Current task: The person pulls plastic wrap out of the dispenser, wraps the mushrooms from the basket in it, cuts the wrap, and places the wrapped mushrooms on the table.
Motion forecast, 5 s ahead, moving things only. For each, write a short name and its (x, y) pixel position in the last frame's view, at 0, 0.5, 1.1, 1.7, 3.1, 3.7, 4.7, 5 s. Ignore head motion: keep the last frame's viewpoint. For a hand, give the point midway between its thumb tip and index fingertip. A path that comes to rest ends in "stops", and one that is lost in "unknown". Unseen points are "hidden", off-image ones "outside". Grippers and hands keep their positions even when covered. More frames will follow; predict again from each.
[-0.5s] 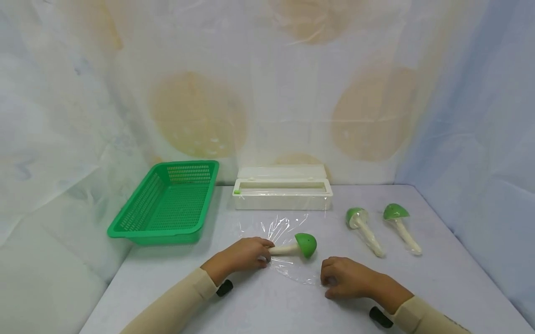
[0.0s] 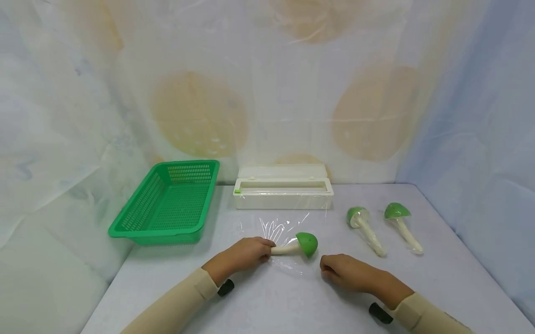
green-capped toy mushroom: (294, 247) (295, 246) (294, 238) (293, 234) (291, 214) (291, 215) (288, 221) (288, 221)
clear plastic wrap sheet: (288, 238) (287, 235) (286, 230) (287, 227) (285, 211) (286, 212) (278, 211) (276, 211)
left hand: (272, 261) (275, 260) (274, 244) (275, 234) (270, 218) (270, 221) (252, 202) (244, 195)
right hand: (327, 276) (324, 258) (320, 232) (315, 219) (310, 210) (315, 215) (307, 202) (299, 199)

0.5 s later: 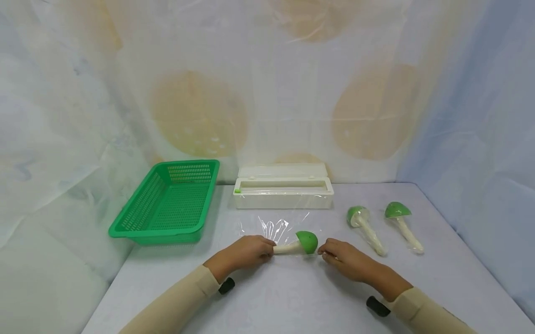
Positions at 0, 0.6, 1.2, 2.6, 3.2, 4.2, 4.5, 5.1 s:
green-capped toy mushroom: (295, 246) (294, 238) (293, 234) (291, 214) (292, 214) (288, 221) stops
clear plastic wrap sheet: (287, 235) (286, 229) (287, 226) (285, 211) (286, 211) (278, 210) (276, 211) hidden
left hand: (275, 259) (275, 244) (275, 234) (270, 218) (271, 221) (252, 202) (244, 195) unknown
right hand: (325, 257) (320, 231) (316, 219) (311, 210) (315, 215) (307, 201) (299, 198) unknown

